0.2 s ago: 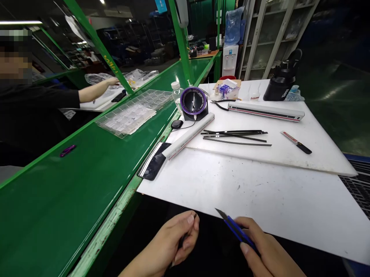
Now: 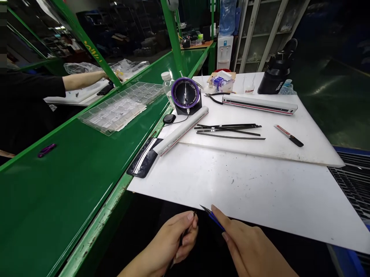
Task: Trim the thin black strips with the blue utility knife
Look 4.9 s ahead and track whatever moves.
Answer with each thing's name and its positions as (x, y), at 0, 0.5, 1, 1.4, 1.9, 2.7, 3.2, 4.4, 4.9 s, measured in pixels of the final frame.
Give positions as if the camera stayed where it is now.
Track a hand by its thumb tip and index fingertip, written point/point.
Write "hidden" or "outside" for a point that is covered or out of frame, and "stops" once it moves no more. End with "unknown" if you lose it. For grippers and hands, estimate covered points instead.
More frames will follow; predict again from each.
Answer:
blue utility knife: (217, 221) (206, 214) (224, 225) stops
thin black strip: (180, 243) (176, 253) (176, 253) (176, 253) (177, 251) (176, 252) stops
left hand: (194, 212)/(195, 228) (197, 206)/(196, 220) stops
right hand: (226, 233)/(212, 207) (225, 232)/(206, 207) (233, 244)/(206, 209) (232, 244)/(207, 209) (232, 249)/(206, 210) (232, 249)/(206, 210) (232, 248)/(207, 210) (231, 246)/(206, 210) (234, 249)/(206, 210)

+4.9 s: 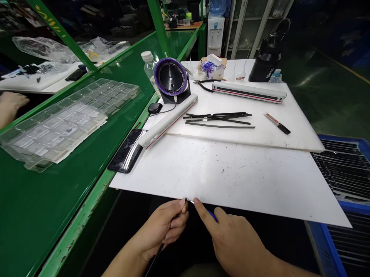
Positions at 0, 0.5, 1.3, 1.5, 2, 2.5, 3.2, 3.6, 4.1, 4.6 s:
blue utility knife: (213, 215) (204, 206) (213, 216) (211, 214) (212, 216) (212, 219) (214, 217) (212, 215) (229, 185) (232, 175)
thin black strip: (160, 249) (174, 221) (174, 218) (174, 216) (175, 219) (175, 217) (174, 218) (173, 218) (171, 228) (171, 226)
left hand: (186, 199)/(182, 214) (182, 198)/(188, 213) (186, 197)/(184, 216) (185, 196)/(182, 214) (186, 198)/(183, 215) (186, 198)/(183, 215) (185, 199)/(182, 217) (185, 199)/(182, 217) (183, 201)/(188, 216) (181, 195)/(193, 209)
right hand: (222, 236)/(195, 201) (221, 227)/(201, 196) (222, 239)/(196, 201) (220, 238)/(195, 200) (222, 241)/(196, 202) (222, 239)/(196, 202) (222, 238)/(197, 201) (221, 235)/(196, 200) (237, 204)/(226, 175) (239, 189)/(234, 162)

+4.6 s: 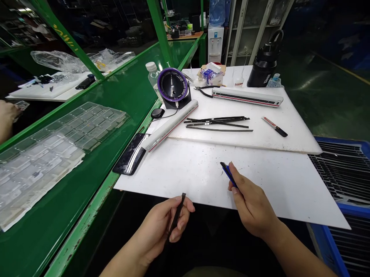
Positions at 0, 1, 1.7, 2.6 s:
blue utility knife: (230, 176) (239, 178) (228, 178) (228, 178)
thin black strip: (173, 225) (198, 199) (207, 201) (228, 163)
white model train car with red stripe: (171, 125) (171, 125) (171, 125) (162, 132)
left hand: (182, 196)/(193, 210) (203, 202)/(202, 209) (200, 209)/(192, 169) (124, 158)/(129, 147)
right hand: (237, 190)/(232, 164) (243, 179)/(235, 167) (238, 187)/(236, 181) (295, 152)/(298, 145)

